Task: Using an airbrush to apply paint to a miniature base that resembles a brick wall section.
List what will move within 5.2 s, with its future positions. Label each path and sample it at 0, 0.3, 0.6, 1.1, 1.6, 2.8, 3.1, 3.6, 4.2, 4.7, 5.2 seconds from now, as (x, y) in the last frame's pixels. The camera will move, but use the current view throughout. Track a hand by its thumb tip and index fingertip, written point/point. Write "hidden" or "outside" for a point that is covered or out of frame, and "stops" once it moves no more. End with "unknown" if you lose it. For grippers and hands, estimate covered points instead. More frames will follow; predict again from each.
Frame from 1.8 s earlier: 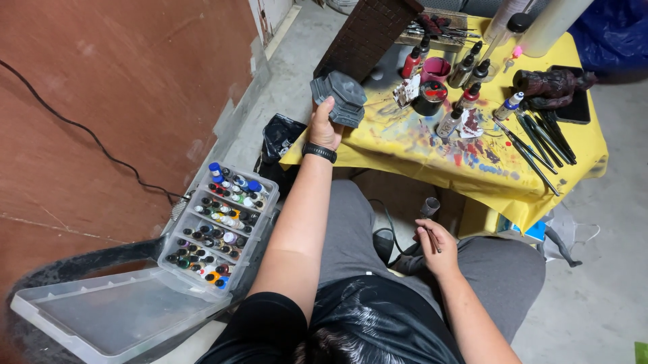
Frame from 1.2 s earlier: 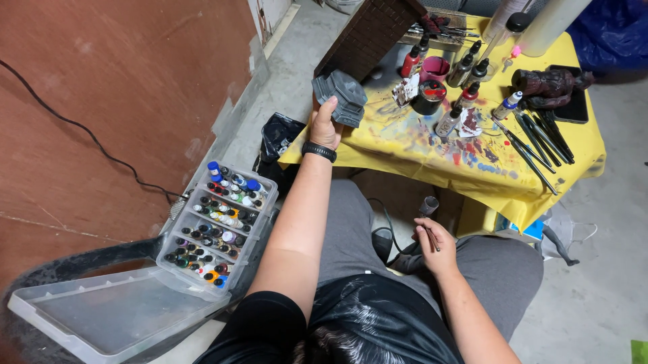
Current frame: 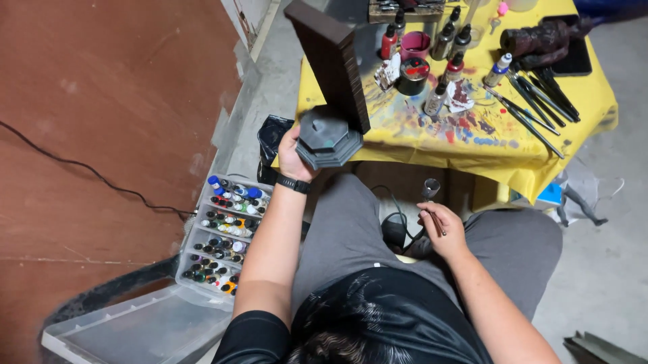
miniature brick wall with gray octagonal base: (333, 89) (315, 142) (292, 155) (274, 157) (242, 157) (226, 168) (236, 175) (323, 198) (376, 208) (382, 200) (356, 175)
airbrush with red handle and paint cup: (433, 212) (433, 211) (434, 210) (435, 211) (434, 212) (435, 213) (433, 214) (421, 214) (413, 200) (416, 185) (395, 143)
left hand: (304, 128)/(321, 119) (313, 149)/(326, 144) (298, 160)/(309, 154) (280, 166)/(290, 159) (249, 172)/(256, 165) (239, 188)/(249, 185) (253, 185)/(259, 180) (298, 189)/(305, 179) (335, 192)/(346, 185) (335, 185)/(342, 178) (323, 194)/(306, 178)
right hand: (421, 213)/(416, 207) (422, 211)/(417, 205) (421, 210)/(417, 204) (423, 211)/(418, 205) (422, 211)/(417, 205) (426, 210)/(420, 206) (422, 211)/(417, 206) (405, 216)/(405, 206) (390, 251)/(408, 174) (388, 235)/(422, 161) (349, 207)/(390, 140)

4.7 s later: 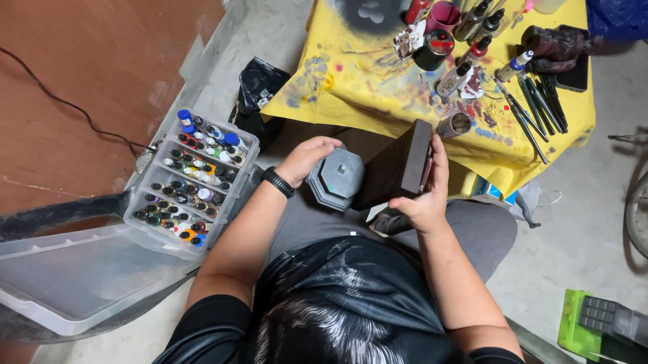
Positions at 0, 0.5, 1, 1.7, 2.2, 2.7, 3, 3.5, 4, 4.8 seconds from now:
miniature brick wall with gray octagonal base: (383, 172) (366, 141) (306, 95) (257, 70) (256, 69) (257, 71) stops
airbrush with red handle and paint cup: (430, 162) (425, 114) (400, 104) (353, 51) (303, 23) (297, 28) (285, 35) (261, 52) (274, 47) (272, 51)
left hand: (331, 147)/(339, 142) (321, 154)/(303, 133) (284, 118)/(267, 110) (241, 104)/(243, 101) stops
right hand: (390, 207)/(440, 138) (358, 172)/(418, 109) (374, 112)/(398, 86) (340, 47)/(343, 22) (289, 21)/(288, 6) (286, 25)/(288, 21) (274, 34)/(277, 24) (251, 54)/(255, 43) (265, 47)/(269, 36) (264, 53)/(268, 42)

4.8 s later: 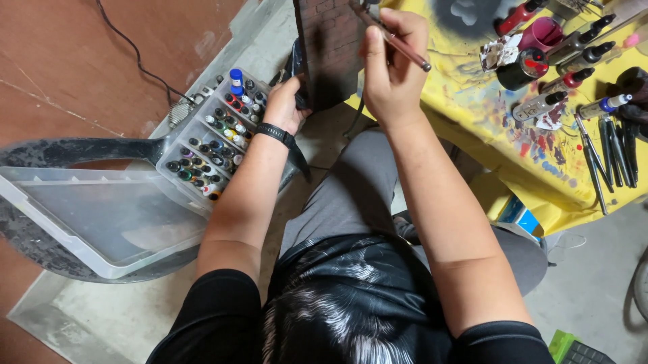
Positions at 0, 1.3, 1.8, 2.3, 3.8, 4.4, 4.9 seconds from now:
miniature brick wall with gray octagonal base: (328, 49) (308, 45) (317, 35) stops
airbrush with red handle and paint cup: (384, 32) (408, 38) (397, 13) (359, 26) (360, 29) (362, 30) (384, 26)
right hand: (375, 32)/(384, 21) (399, 37)/(406, 17) (389, 12)/outside (350, 28)/(356, 16) (349, 29)/(356, 20) (353, 31)/(360, 23) (377, 25)/(384, 15)

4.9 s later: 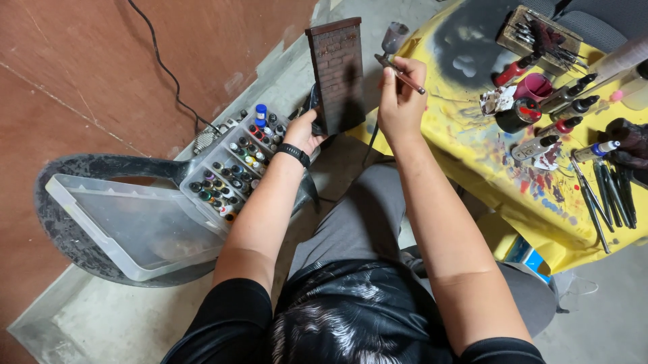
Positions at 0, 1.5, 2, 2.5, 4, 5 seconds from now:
airbrush with red handle and paint cup: (397, 72) (365, 97) (395, 88) (364, 101) (382, 106) (362, 116)
right hand: (390, 71)/(397, 63) (360, 96)/(364, 87) (390, 85)/(394, 77) (358, 101)/(362, 93) (374, 102)/(378, 94) (357, 116)/(360, 109)

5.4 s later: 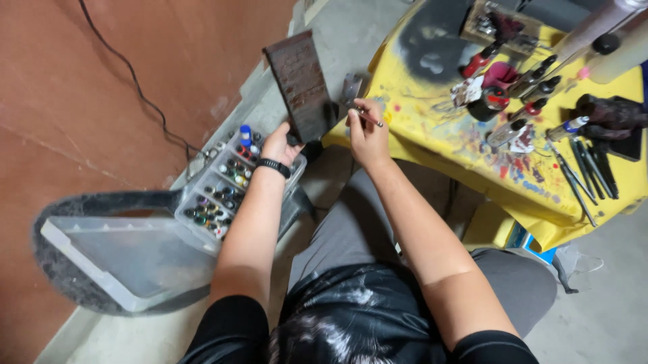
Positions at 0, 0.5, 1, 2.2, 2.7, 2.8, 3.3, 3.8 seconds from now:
miniature brick wall with gray octagonal base: (301, 88) (293, 64) (307, 61) stops
airbrush with red handle and paint cup: (361, 111) (370, 94) (372, 87) (355, 106) (373, 101) (374, 100) (366, 106) (346, 120)
left hand: (289, 120)/(293, 123) (283, 96)/(286, 97) (295, 94)/(298, 97) stops
right hand: (352, 111)/(354, 101) (363, 94)/(366, 80) (367, 88)/(368, 76) (347, 105)/(350, 97) (364, 100)/(368, 92) (366, 99)/(369, 92) (358, 105)/(360, 97) (340, 119)/(342, 113)

